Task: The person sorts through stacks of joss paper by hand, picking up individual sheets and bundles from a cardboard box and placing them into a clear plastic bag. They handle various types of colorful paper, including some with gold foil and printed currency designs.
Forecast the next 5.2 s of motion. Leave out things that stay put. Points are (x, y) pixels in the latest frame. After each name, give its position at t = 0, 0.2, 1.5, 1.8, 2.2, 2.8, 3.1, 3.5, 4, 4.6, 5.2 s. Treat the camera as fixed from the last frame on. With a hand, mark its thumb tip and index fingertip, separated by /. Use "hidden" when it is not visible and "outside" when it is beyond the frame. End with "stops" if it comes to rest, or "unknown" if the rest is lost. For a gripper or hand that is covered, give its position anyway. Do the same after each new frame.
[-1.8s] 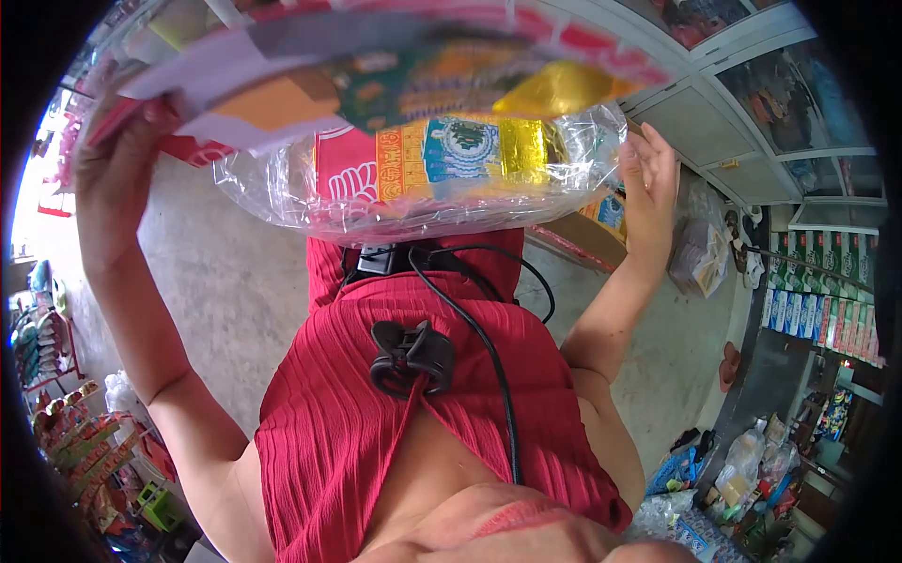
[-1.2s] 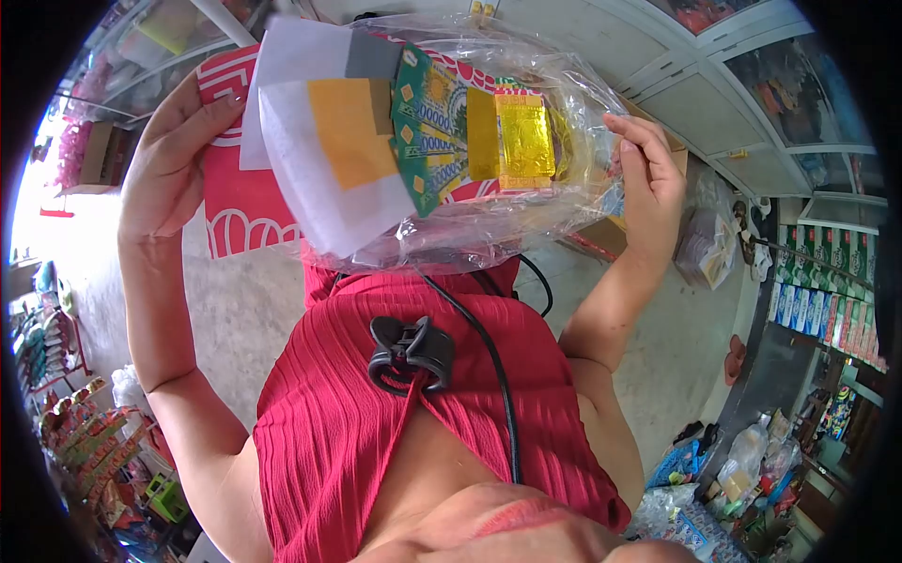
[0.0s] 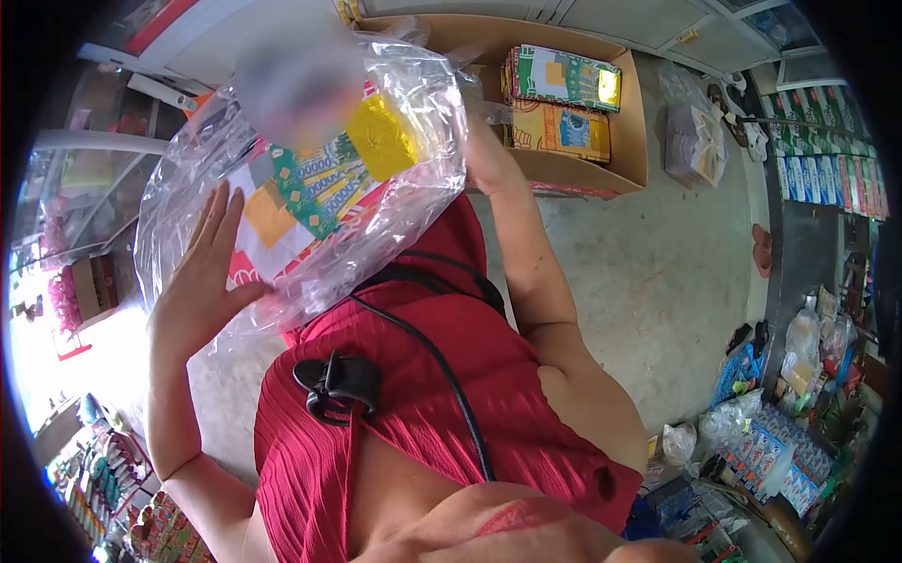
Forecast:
green joss paper set with gold foil: (565, 79) (565, 79) (569, 72) (571, 66) (574, 60) (612, 99) (593, 115) (560, 149) outside (209, 233) (237, 204)
red joss paper set with gold foil: hidden hidden hidden hidden hidden (568, 94) (535, 134) (486, 145) (545, 172) (571, 130) (582, 137)
left hand: (250, 296)/(235, 184) (297, 230)/(321, 125) (312, 222)/(337, 124) (311, 217)/(338, 123) (308, 222)/(336, 125) (358, 38)/(378, 6) outside (548, 14)/outside unknown
right hand: (454, 93)/(423, 93) (516, 81)/(506, 82) (570, 78)/(564, 84) (579, 69)/(577, 69) (602, 79)/(598, 75) (650, 145)/(637, 93) (634, 159)/(624, 107) (613, 173)/(581, 128) (623, 169)/(595, 139) (649, 156)/(610, 113) (624, 149)/(601, 105)

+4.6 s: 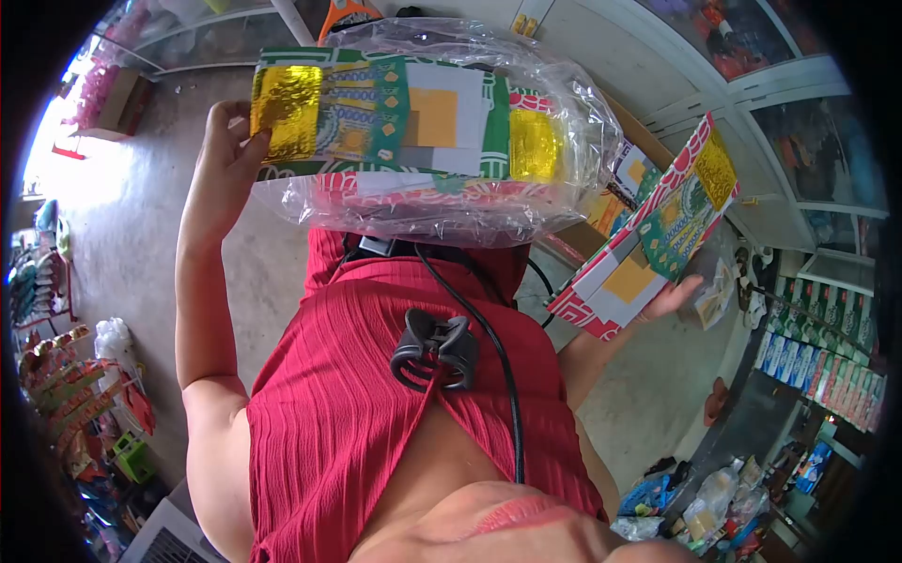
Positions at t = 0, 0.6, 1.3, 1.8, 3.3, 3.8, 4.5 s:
green joss paper set with gold foil: (383, 115) (423, 115) (431, 123) (431, 139) (431, 139) (431, 139) hidden
red joss paper set with gold foil: (651, 232) (660, 242) (576, 251) (699, 209) (533, 119) (383, 121) (429, 137)
green joss paper set with white sheet and gold foil: hidden hidden hidden hidden (700, 181) (697, 204) (693, 209)
left hand: (266, 126)/(261, 106) (293, 127)/(295, 105) (310, 139)/(301, 106) (305, 144)/(292, 76) (391, 69)/(396, 37) (271, 132)/(271, 108) (339, 158)/(323, 104)
right hand: (695, 278)/(683, 235) (685, 265)/(684, 228) (617, 206)/(595, 175) (722, 245)/(738, 225) (680, 244)/(666, 202) (735, 310)/(740, 274) (740, 323)/(753, 282)

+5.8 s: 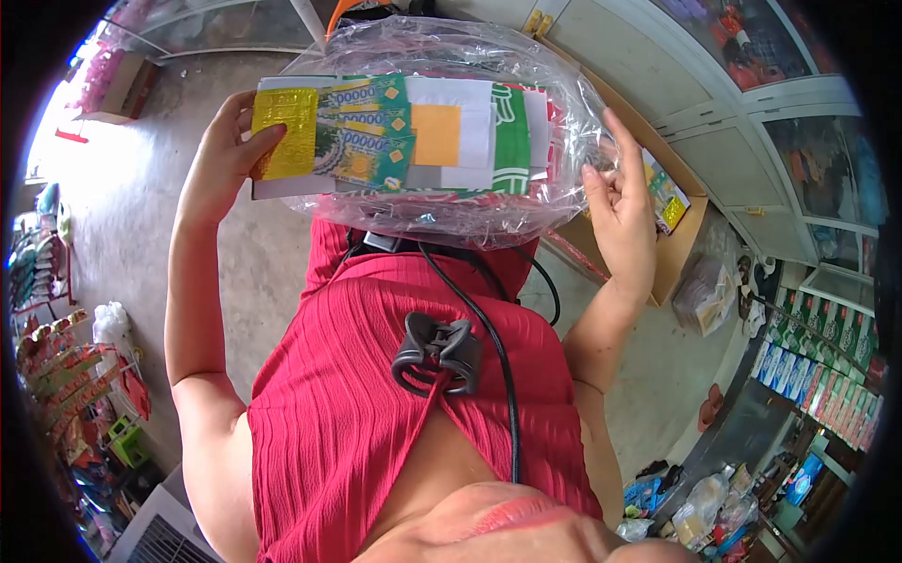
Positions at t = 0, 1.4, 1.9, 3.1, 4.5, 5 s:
clear plastic bag: (444, 134) (432, 128) (370, 138) (424, 129) (444, 132) (444, 132)
green joss paper set with white sheet and gold foil: (395, 137) (459, 133) (459, 133) (459, 133) hidden hidden
purple joss paper set with gold foil: (662, 194) (662, 194) (646, 187) (692, 237) (462, 140) (473, 129)
left hand: (282, 122)/(275, 96) (226, 60)/(239, 59) (223, 51)/(233, 58) outside (367, 173)/(352, 99) (368, 164)/(350, 91)
right hand: (593, 166)/(612, 122) (631, 175)/(638, 143) (643, 206)/(635, 210) (709, 262)/(713, 258) (600, 120)/(605, 65) (694, 157)/(671, 132)

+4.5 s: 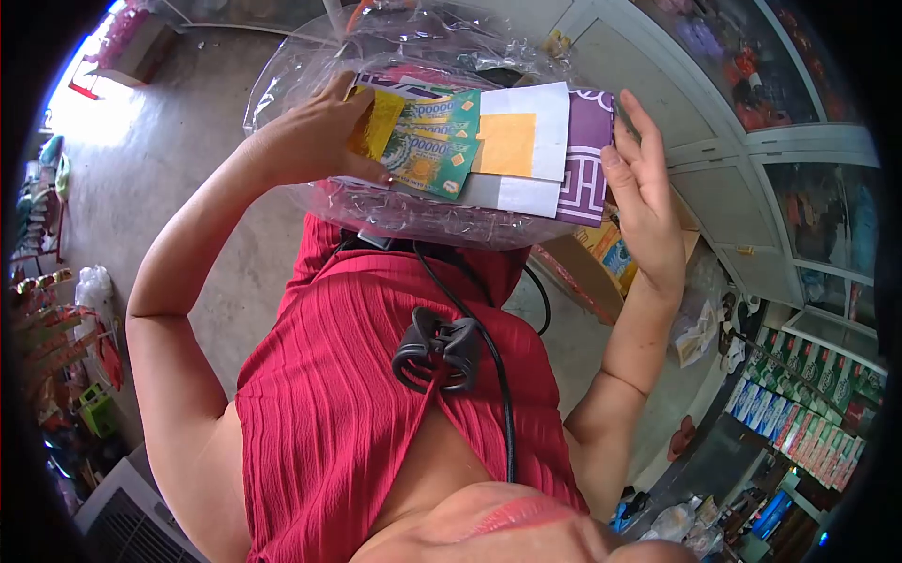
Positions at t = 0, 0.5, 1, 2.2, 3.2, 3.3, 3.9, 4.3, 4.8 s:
clear plastic bag: (430, 127) (430, 127) (430, 127) (430, 127) (430, 127) (456, 129) (443, 134) (444, 139) (450, 138)
purple joss paper set with gold foil: (476, 148) (489, 140) (479, 140) (482, 138) (443, 108) (443, 108) hidden hidden hidden
yellow joss paper set with gold foil: hidden hidden (646, 215) (640, 260) (533, 229) (531, 208) (465, 143) stops
left hand: (377, 168)/(372, 93) (378, 159)/(371, 85) (371, 183)/(402, 88) (369, 180)/(398, 94) (373, 80)/(395, 26) (328, 50)/outside (307, 7)/outside (474, 193)/(546, 159) (459, 165)/(528, 149)
right hand: (612, 146)/(623, 95) (695, 191)/(676, 165) (630, 214)/(619, 221) (637, 279)/(640, 277) (657, 245)/(644, 213) (654, 215)/(637, 183) (588, 116)/(593, 90) (605, 207)/(624, 190) (678, 217)/(676, 195)

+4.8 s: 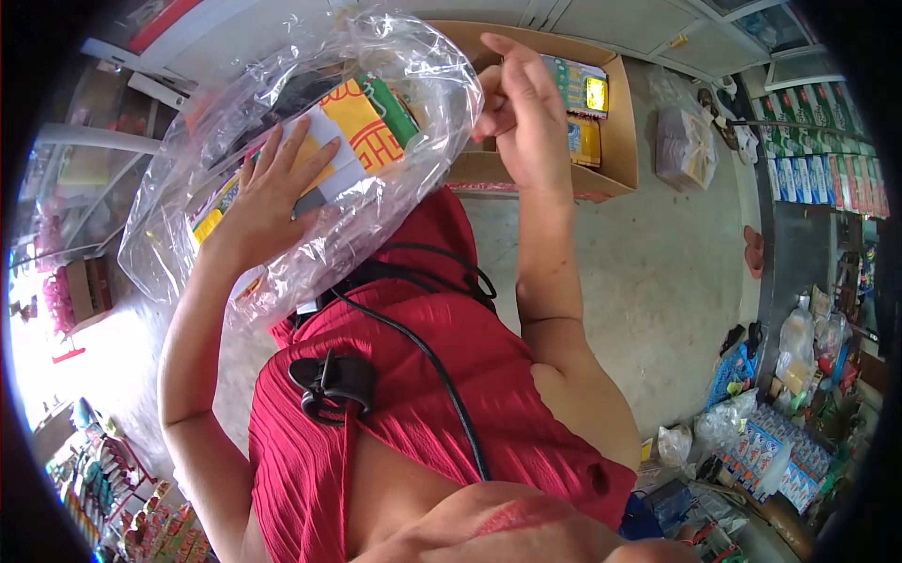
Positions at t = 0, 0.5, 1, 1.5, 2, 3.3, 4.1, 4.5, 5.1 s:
red joss paper set with gold foil: (571, 87) (571, 87) (554, 81) (576, 91) (533, 24) (313, 131) (692, 122) (680, 151) (660, 140)
green joss paper set with gold foil: hidden hidden hidden hidden hidden hidden (201, 285) (251, 214) (293, 192)
left hand: (299, 209)/(335, 144) (318, 213)/(330, 143) unknown
right hand: (499, 68)/(485, 49) (518, 96)/(512, 105) (521, 98)/(519, 102) (583, 125)/(580, 128) (500, 154)/(497, 107) (462, 194)/(443, 155) (658, 169)/(678, 137) (666, 194)/(671, 159) (659, 188)/(664, 152)

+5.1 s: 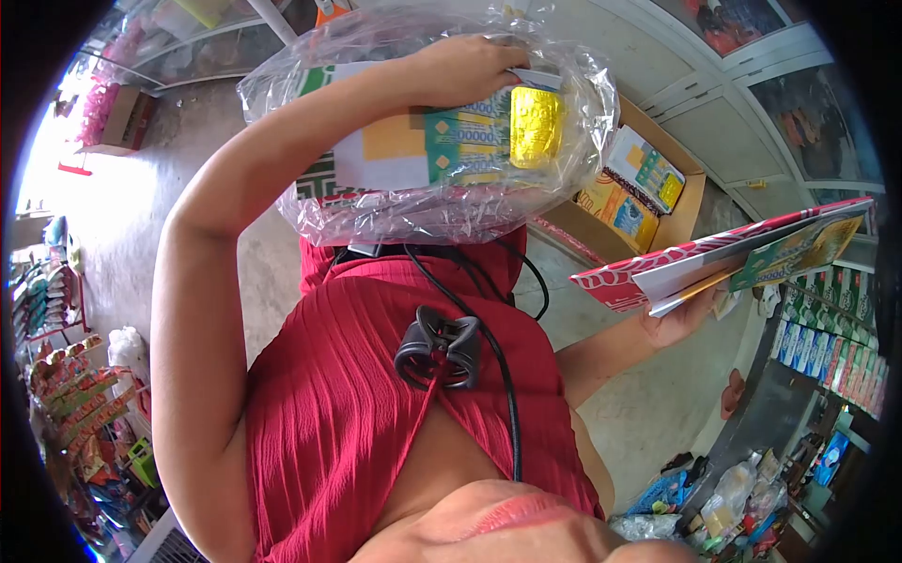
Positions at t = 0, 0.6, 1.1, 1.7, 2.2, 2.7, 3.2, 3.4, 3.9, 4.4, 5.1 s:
clear plastic bag: (430, 129) (430, 129) (432, 127) (435, 124) (436, 119) (405, 119) (377, 128) (389, 116) (348, 145) (330, 171) (372, 134)
red joss paper set with gold foil: (726, 256) (638, 109) (490, 119) (422, 133) (421, 129) (417, 123) stops
green joss paper set with gold foil: (430, 134) (369, 147) hidden hidden hidden hidden hidden hidden hidden hidden hidden
left hand: (512, 82)/(519, 64) outside unknown
right hand: (709, 292)/(724, 267) (655, 193)/(678, 160) unknown

